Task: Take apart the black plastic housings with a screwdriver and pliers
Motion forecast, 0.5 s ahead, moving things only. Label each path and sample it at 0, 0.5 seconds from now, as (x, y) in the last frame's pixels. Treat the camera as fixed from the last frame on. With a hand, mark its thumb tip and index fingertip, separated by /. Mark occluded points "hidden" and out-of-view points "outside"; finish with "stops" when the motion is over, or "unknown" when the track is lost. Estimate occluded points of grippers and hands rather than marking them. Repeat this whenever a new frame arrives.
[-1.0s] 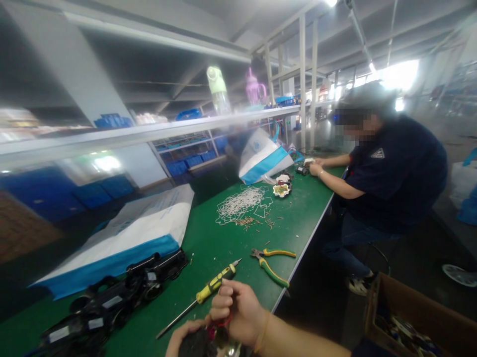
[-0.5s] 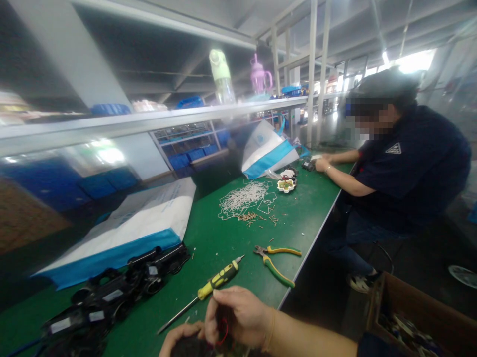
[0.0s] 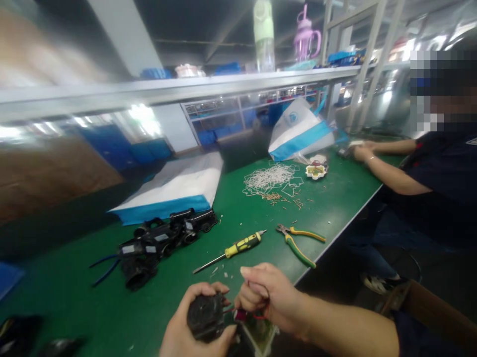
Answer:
black plastic housing: (206, 316) (208, 333)
left hand: (236, 318)/(210, 297) (238, 351)/(217, 311)

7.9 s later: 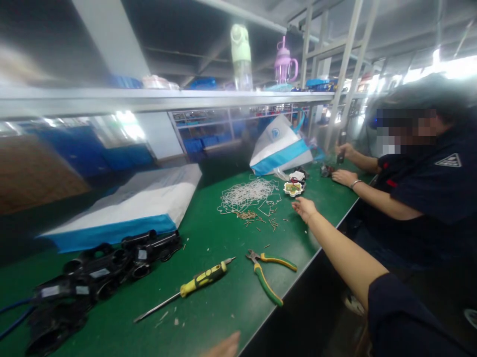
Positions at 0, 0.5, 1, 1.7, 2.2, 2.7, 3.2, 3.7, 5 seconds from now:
black plastic housing: (297, 177) (278, 183) (248, 194) outside outside outside outside outside outside
white cover with circuit board and wires: (293, 188) (282, 192) (265, 197) (173, 334) (226, 291) (231, 297) (225, 302) stops
green and yellow pliers: (267, 270) (267, 270) (267, 270) (267, 270) (267, 270) (267, 270) (267, 270) (267, 270) outside

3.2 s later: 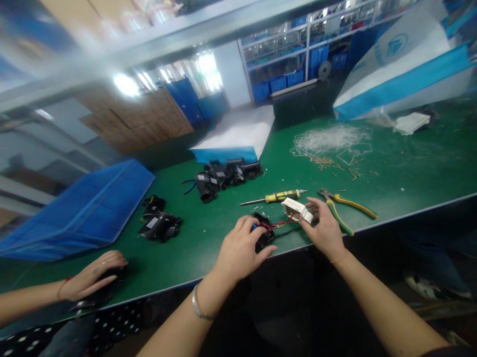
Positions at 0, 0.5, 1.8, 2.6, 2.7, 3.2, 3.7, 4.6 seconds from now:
black plastic housing: (262, 233) (265, 230) (264, 241) (263, 248) stops
green and yellow pliers: (343, 207) (343, 207) (311, 259) (304, 259) (303, 259) (303, 258) (302, 256) (301, 255)
left hand: (273, 248)/(268, 233) (272, 238)/(270, 234) (270, 260)/(273, 224) (264, 271)/(272, 232) stops
right hand: (302, 216)/(308, 199) (300, 228)/(308, 201) (309, 270)/(301, 255) (305, 269)/(296, 247) (305, 269)/(296, 246) (305, 268)/(296, 245) (302, 266)/(296, 245) (301, 263)/(298, 243)

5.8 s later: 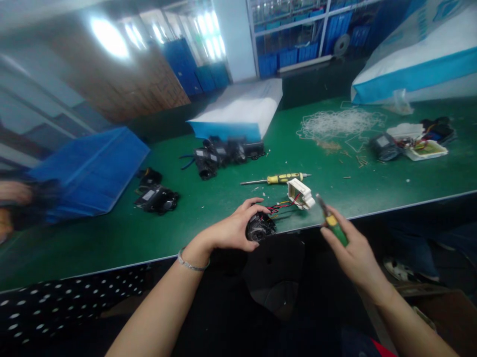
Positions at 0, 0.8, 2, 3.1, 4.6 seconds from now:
black plastic housing: (259, 226) (262, 219) (242, 200) (259, 210) (256, 207)
white cover with circuit board and wires: (300, 193) (297, 193) (312, 199) (302, 202) (302, 202)
green and yellow pliers: (332, 222) (347, 193) stops
left hand: (255, 245)/(270, 215) (272, 237)/(268, 214) (254, 219)/(241, 178) (254, 221)/(269, 203) (257, 224)/(262, 207)
right hand: (325, 229)/(327, 205) (296, 201)/(290, 182) (312, 195)/(313, 184) (270, 217)/(265, 215) (273, 215)/(276, 217)

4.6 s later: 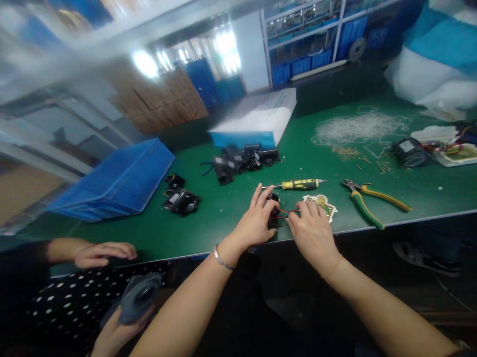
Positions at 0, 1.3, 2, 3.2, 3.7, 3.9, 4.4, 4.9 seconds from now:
black plastic housing: (272, 211) (275, 216) (260, 206) (254, 202) (263, 196) (270, 196) (278, 198) (273, 194)
white cover with circuit board and wires: (320, 208) (320, 208) (299, 210) (303, 213) (298, 215) (296, 216) (290, 218) (283, 220)
left hand: (273, 229)/(278, 212) (279, 230)/(281, 211) (263, 218)/(270, 198) (259, 217)/(267, 196) (272, 214)/(276, 189) (283, 215)/(283, 187) (287, 215)/(284, 186) (278, 200)/(282, 186)
right hand: (290, 219)/(292, 222) (279, 212)/(285, 225) (287, 210)/(288, 193) (267, 224)/(274, 231) unknown

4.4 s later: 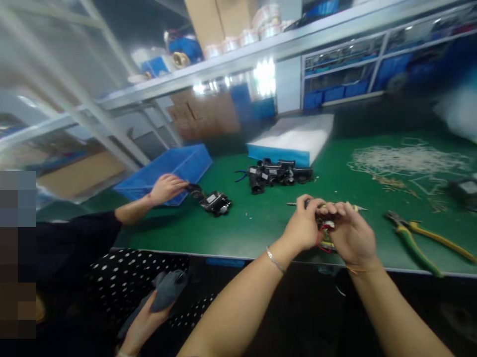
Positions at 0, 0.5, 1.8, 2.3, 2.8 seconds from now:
black plastic housing: (316, 214) (312, 209) (293, 202) (303, 207) (312, 212)
white cover with circuit board and wires: (328, 238) (321, 238) outside outside hidden
left hand: (325, 234)/(325, 204) (316, 217)/(323, 203) (307, 216)/(292, 190) unknown
right hand: (347, 204)/(345, 216) (334, 210)/(339, 235) unknown

